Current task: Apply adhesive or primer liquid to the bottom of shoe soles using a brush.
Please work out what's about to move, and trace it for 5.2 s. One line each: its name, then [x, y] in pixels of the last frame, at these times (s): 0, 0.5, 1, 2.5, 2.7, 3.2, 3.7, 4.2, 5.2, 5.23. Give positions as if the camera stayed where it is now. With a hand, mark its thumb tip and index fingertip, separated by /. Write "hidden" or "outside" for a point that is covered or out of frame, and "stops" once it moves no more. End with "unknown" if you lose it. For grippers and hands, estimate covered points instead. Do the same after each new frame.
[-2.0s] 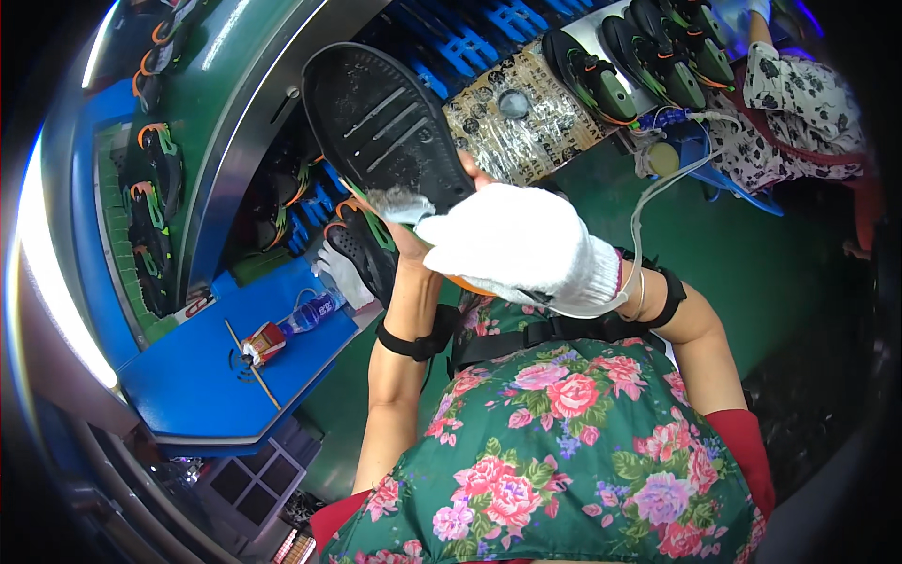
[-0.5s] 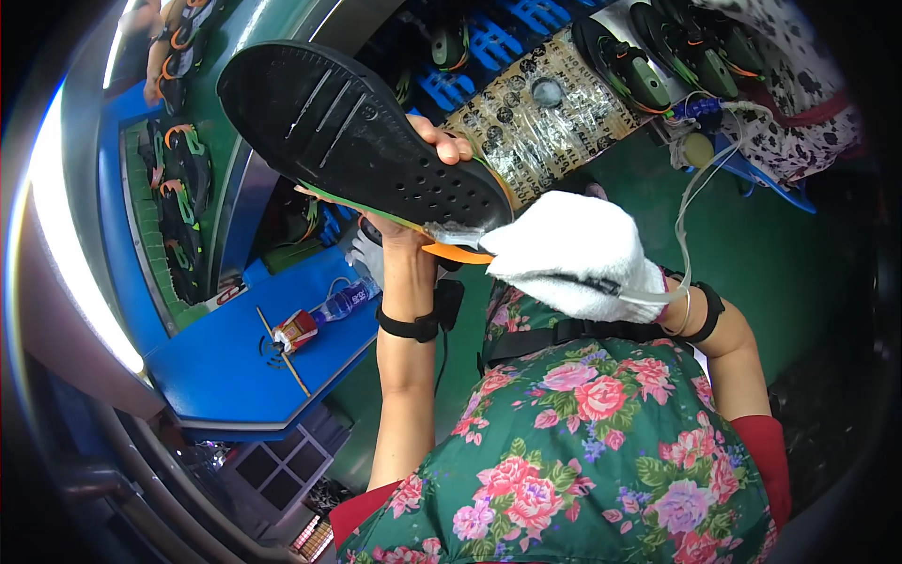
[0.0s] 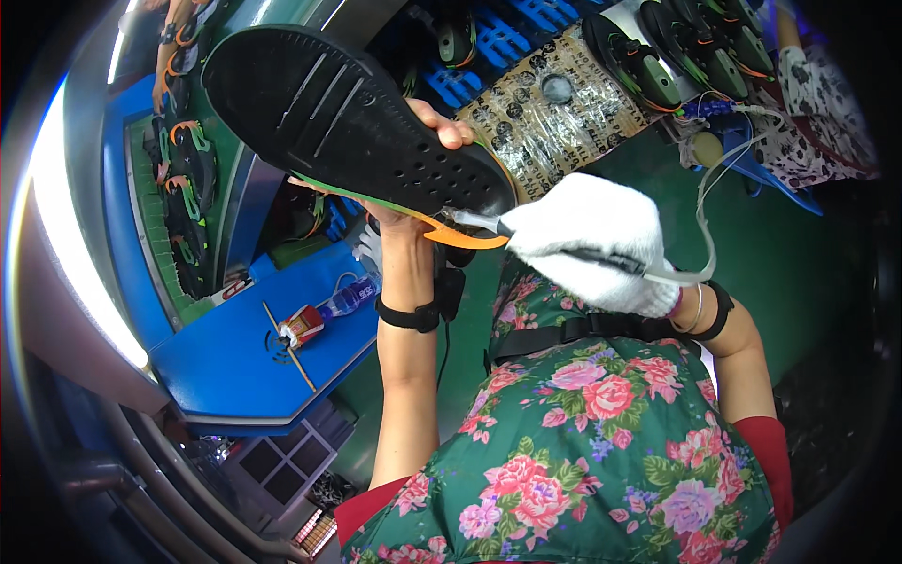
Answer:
black shoe sole with orange and green trim: [359, 138] [371, 116] [400, 109] [491, 123] [485, 138] [486, 150] [456, 131] [476, 125] [409, 110] [414, 108]
glue brush with feed tube: [479, 221] [462, 235] [458, 227] [488, 271] [484, 253] [498, 144] [474, 118] [432, 119] [460, 138] [463, 145]
left hand: [297, 182]/[421, 116] [301, 179]/[430, 103] [308, 164]/[442, 96] [401, 90]/[514, 104] [410, 88]/[512, 107] [498, 158]/[527, 141] [412, 169]/[493, 104] [456, 158]/[526, 123] [375, 141]/[462, 66] [372, 143]/[451, 62]
right hand: [531, 258]/[527, 245] [518, 281]/[500, 275] [528, 271]/[512, 256] [555, 295]/[529, 293] [544, 280]/[527, 275] [556, 162]/[537, 143] [554, 165]/[532, 144] [534, 170]/[499, 130] [523, 221]/[496, 193] [523, 211]/[498, 184]

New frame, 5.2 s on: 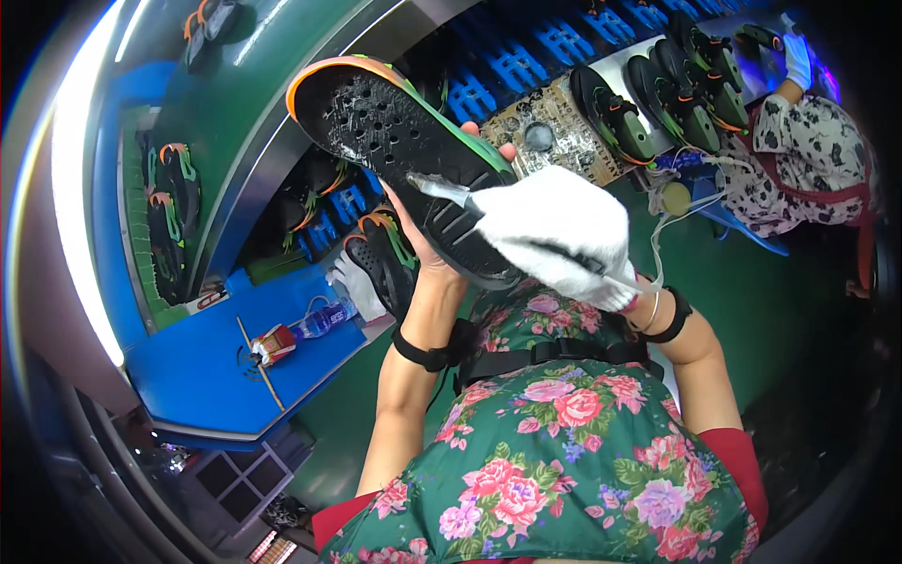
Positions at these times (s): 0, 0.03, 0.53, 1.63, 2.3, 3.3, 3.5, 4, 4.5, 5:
black shoe sole with orange and green trim: [409, 162] [412, 160] [403, 164] [474, 154] [468, 200] hidden hidden [193, 151] stops
black shoe sole with orange and green trim: hidden hidden hidden hidden hidden hidden hidden [335, 71] [465, 194] [481, 207]
glue brush with feed tube: [450, 192] [451, 198] [452, 281] [456, 269] [464, 134] [540, 201] [562, 197] [547, 192] [451, 191] [452, 142]
left hand: [368, 180]/[456, 121] [365, 182]/[447, 116] [354, 180]/[449, 127] [397, 154]/[463, 144] [416, 207]/[484, 189] outside outside [327, 131]/[290, 116] [435, 222]/[464, 188] [425, 226]/[488, 178]
right hand: [497, 270]/[476, 245] [497, 261]/[478, 237] [507, 300]/[496, 283] [508, 309]/[491, 294] [512, 191]/[498, 177] [584, 204]/[575, 189] [600, 208]/[595, 192] [596, 193]/[580, 174] [529, 213]/[514, 195] [502, 223]/[487, 204]

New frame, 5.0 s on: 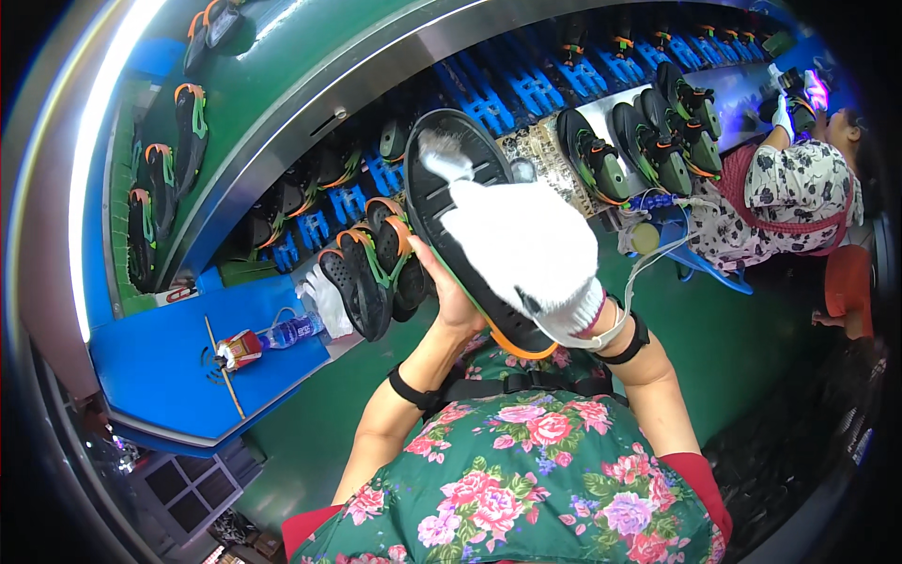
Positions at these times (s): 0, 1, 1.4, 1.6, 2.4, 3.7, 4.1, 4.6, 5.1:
black shoe sole with orange and green trim: [462, 233] [432, 201] [416, 189] [414, 175] [397, 181] [385, 174] [402, 170] [419, 171] [455, 188]
glue brush with feed tube: [451, 165] [434, 228] [430, 250] [444, 234] [461, 251] [445, 278] [451, 275] [476, 297] [476, 277]
left hand: [408, 245]/[471, 205] [381, 227]/[463, 202] [355, 219]/[476, 200] [351, 208]/[474, 189] [325, 214]/[446, 172] [301, 214]/[422, 147] [315, 204]/[429, 134] [321, 199]/[457, 148] [342, 169]/[484, 153]
right hand: [488, 245]/[477, 225] [475, 290]/[452, 269] [481, 287]/[466, 266] [480, 291]/[464, 272] [504, 294]/[499, 275] [493, 319]/[488, 303] [500, 315]/[498, 296] [535, 292]/[526, 276] [518, 305]/[515, 295]

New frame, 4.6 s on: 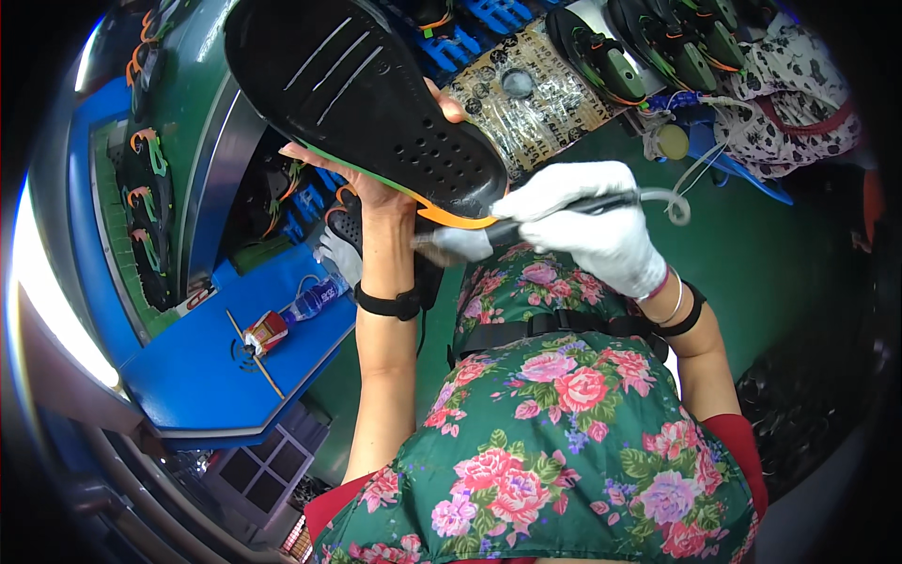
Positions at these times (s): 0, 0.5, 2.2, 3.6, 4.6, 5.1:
black shoe sole with orange and green trim: [369, 110] [420, 116] [457, 142] [406, 125] [380, 110] [419, 106]
glue brush with feed tube: [462, 243] [459, 218] [461, 157] [430, 134] [448, 200] [445, 255]
left hand: [275, 174]/[406, 72] [285, 137]/[443, 69] [383, 158]/[442, 129] [369, 149]/[460, 87] [326, 144]/[428, 63] [326, 135]/[452, 68]
right hand: [535, 225]/[520, 207] [518, 243]/[509, 233] [521, 191]/[502, 173] [504, 208]/[473, 173] [504, 242]/[485, 233] [517, 266]/[495, 262]

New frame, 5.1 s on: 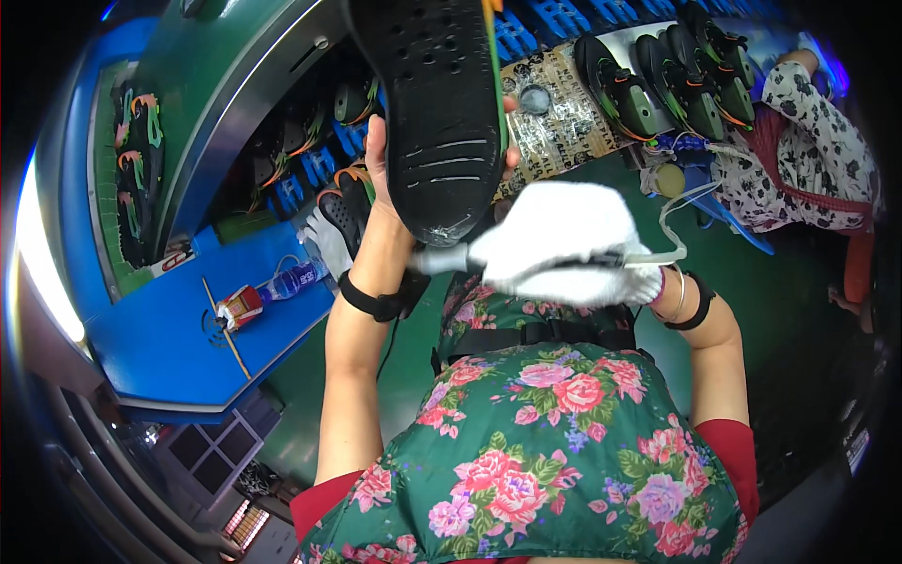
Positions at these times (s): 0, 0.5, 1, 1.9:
black shoe sole with orange and green trim: [440, 106] [474, 100] [477, 139] [163, 94]
glue brush with feed tube: [445, 259] [448, 248] [503, 52] [459, 215]
left hand: [345, 117]/[483, 76] [379, 99]/[485, 91] [420, 130]/[509, 126] [173, 189]/[200, 114]
right hand: [514, 281]/[494, 274] [502, 289]/[482, 277] [552, 92]/[545, 71] [511, 206]/[499, 193]

